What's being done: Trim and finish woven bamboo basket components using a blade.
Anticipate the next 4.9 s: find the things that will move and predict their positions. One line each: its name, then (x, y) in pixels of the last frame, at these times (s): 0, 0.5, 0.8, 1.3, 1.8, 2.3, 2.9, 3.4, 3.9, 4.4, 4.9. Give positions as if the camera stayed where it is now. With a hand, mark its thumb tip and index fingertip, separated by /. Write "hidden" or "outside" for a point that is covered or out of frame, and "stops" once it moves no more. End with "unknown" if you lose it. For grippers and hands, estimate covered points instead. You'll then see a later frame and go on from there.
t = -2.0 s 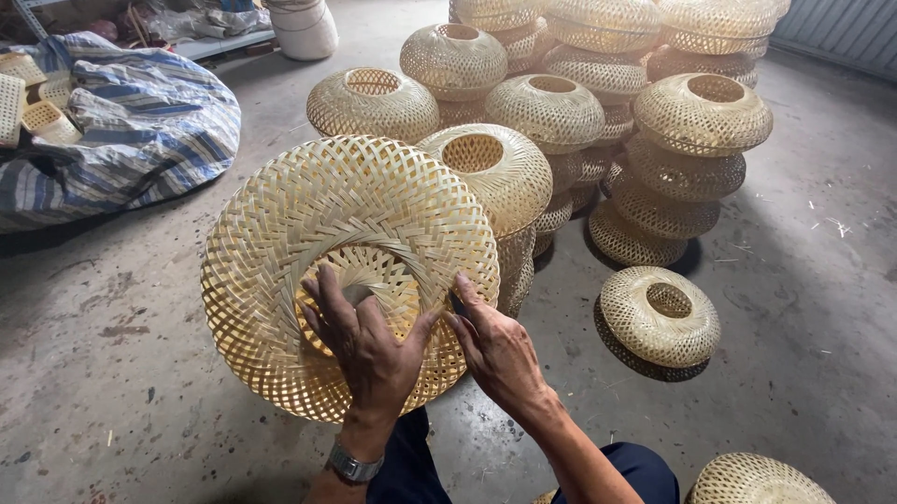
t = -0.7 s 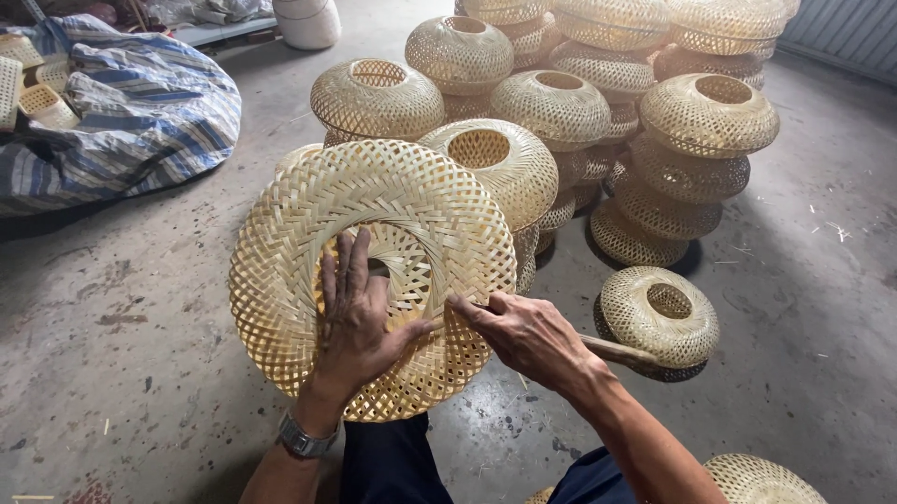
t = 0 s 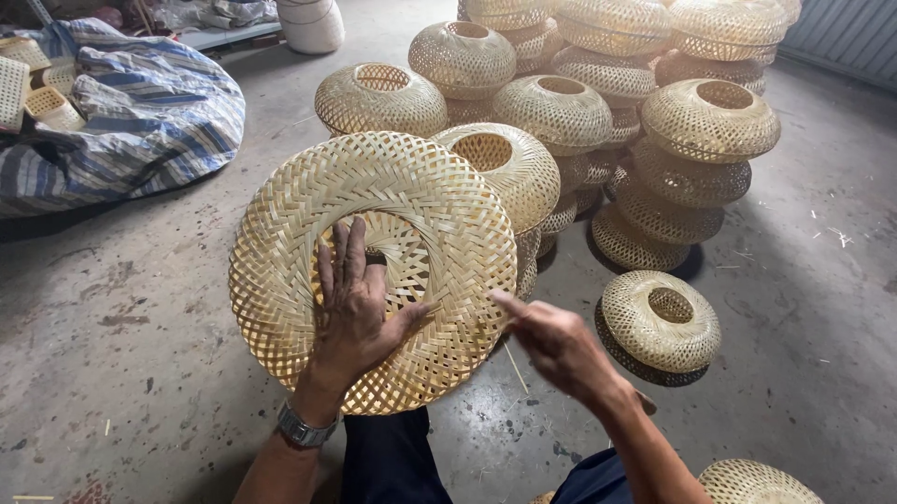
round woven bamboo lampshade: (371, 273) (371, 270) (366, 274) (363, 269) (372, 272) (378, 269) (359, 256) (368, 285) (396, 276) stops
dark-bladed knife with wooden handle: (589, 361) (540, 368) (470, 326) (555, 342) (550, 343) (548, 300) (475, 291) (509, 338) (540, 381) (497, 320) (497, 326)
left hand: (431, 308)/(381, 285) (436, 303)/(386, 281) (440, 299)/(387, 281) (432, 306)/(380, 274) (429, 316)/(383, 297) (437, 308)/(369, 284) (448, 311)/(381, 280) (435, 315)/(372, 290) (397, 275)/(352, 268) (396, 275)/(359, 272) (400, 284)/(359, 279)
right hand: (514, 317)/(502, 285) (467, 347)/(465, 288) (459, 334)/(455, 287) (489, 308)/(486, 260) (476, 316)/(463, 280) (539, 305)/(548, 272) (466, 307)/(481, 256) (474, 304)/(474, 267) (534, 303)/(514, 291) (468, 326)/(479, 304) (463, 331)/(474, 314)

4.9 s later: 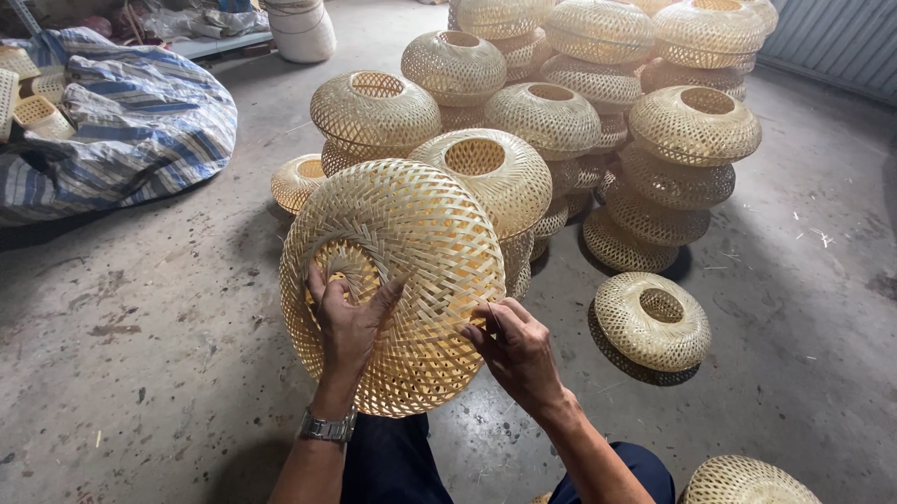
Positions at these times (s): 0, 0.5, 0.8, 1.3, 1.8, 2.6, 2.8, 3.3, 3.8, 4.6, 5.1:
round woven bamboo lampshade: (392, 287) (394, 263) (398, 282) (409, 312) (412, 313) (395, 274) (393, 274) (395, 280) (372, 253) (400, 245) (417, 258)
dark-bladed knife with wooden handle: (493, 328) (528, 365) (518, 334) (493, 344) (517, 358) (534, 387) (535, 381) (494, 329) (525, 423) (536, 353) (523, 382)
left hand: (397, 288)/(355, 284) (380, 268)/(360, 251) (363, 270)/(356, 270) (372, 284)/(380, 294) (383, 287)/(372, 307) (353, 266)/(352, 250) (358, 265)/(360, 258) (360, 266)/(362, 272) (346, 261)/(329, 243) (419, 285)/(372, 268) (428, 282)/(381, 265)
right hand: (460, 333)/(471, 316) (486, 318)/(501, 283) (491, 331)/(501, 292) (459, 369)/(457, 332) (446, 373)/(449, 338) (500, 334)/(495, 317) (494, 334)/(492, 322) (463, 333)/(481, 310) (503, 368)/(490, 371) (511, 312)/(533, 276) (487, 353)/(495, 316)

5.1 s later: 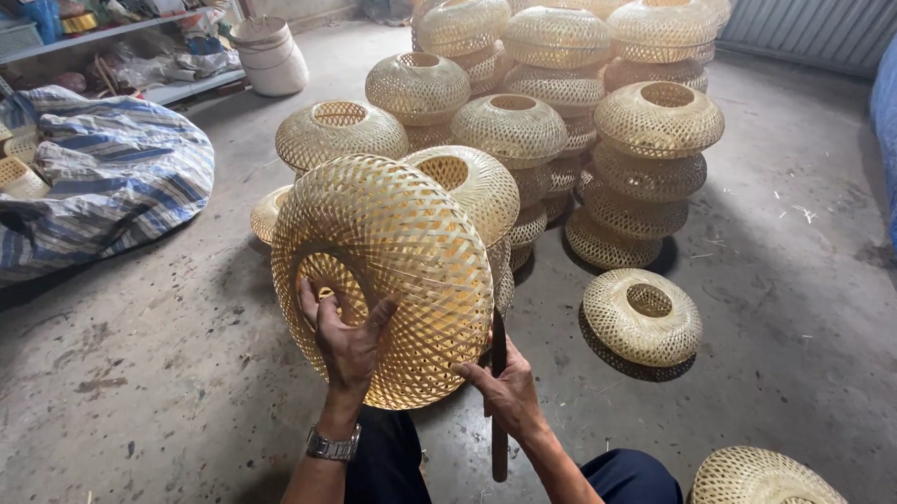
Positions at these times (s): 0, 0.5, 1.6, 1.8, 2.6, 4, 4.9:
round woven bamboo lampshade: (381, 280) (385, 296) (373, 316) (372, 327) (373, 330) (402, 345) (375, 331)
dark-bladed knife with wooden handle: (499, 392) (526, 376) (528, 364) (520, 372) (531, 426) (546, 430) (455, 364)
left hand: (392, 303)/(347, 291) (434, 372)/(372, 333) (420, 415)/(371, 366) (417, 425)/(368, 378) (438, 380)/(385, 356) (464, 410)/(408, 378) (444, 408)/(401, 369)
right hand: (460, 367)/(467, 328) (495, 353)/(519, 302) (476, 352)/(491, 288) (469, 365)/(488, 300) (518, 380)/(508, 369) (525, 387)/(528, 361) (450, 378)/(462, 331)

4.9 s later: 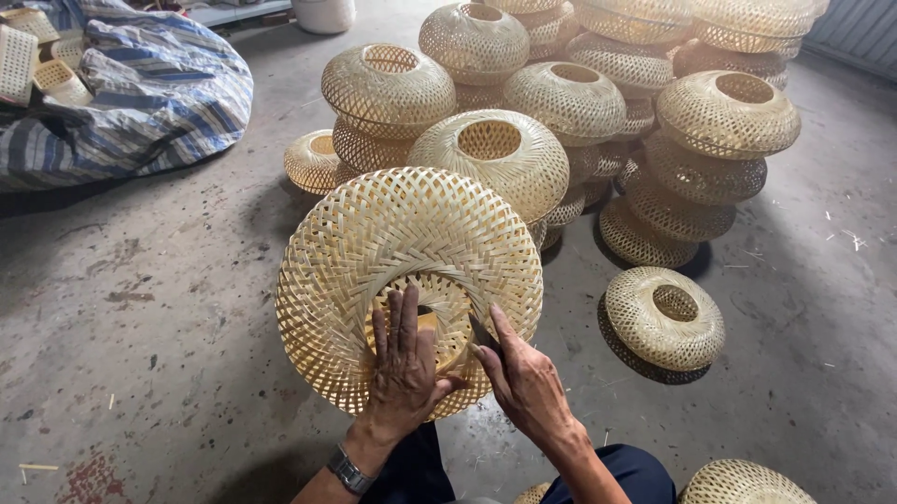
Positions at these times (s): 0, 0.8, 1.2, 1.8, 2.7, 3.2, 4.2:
round woven bamboo lampshade: (409, 291) (451, 293) (440, 302) (439, 302) (422, 294) (426, 325) (487, 309)
dark-bladed knife with wooden handle: (486, 337) (584, 407) (600, 380) (529, 381) (579, 380) (551, 328) (555, 371)
left hand: (467, 379)/(430, 334) (391, 310)/(407, 268) (382, 323)/(400, 285) (339, 460)/(364, 409) (344, 475)/(381, 432) (356, 450)/(395, 415) (443, 337)/(469, 326)
right hand: (480, 350)/(498, 305) (584, 350)/(567, 358) (553, 375)/(587, 332) (482, 399)/(509, 330) (545, 340)/(567, 304) (521, 327)/(560, 276) (515, 423)/(542, 343)

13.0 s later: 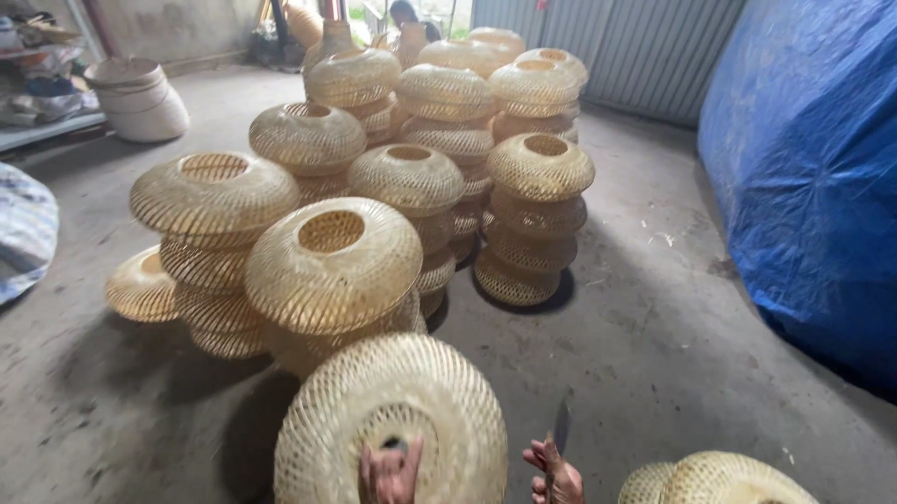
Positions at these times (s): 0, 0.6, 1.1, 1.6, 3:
round woven bamboo lampshade: (392, 434) (298, 410) (265, 379) (266, 391) (288, 405)
dark-bladed knife with wooden handle: (559, 448) (468, 433) (473, 438) (450, 427) (461, 441)
left hand: outside/(408, 448) outside/(297, 418) (313, 411)/(211, 368) (300, 435)/(211, 374) (245, 442)/(197, 376)
right hand: (551, 441)/(537, 445) (434, 459)/(455, 400) (466, 432)/(453, 413) (414, 428)/(411, 402) (442, 414)/(424, 401)

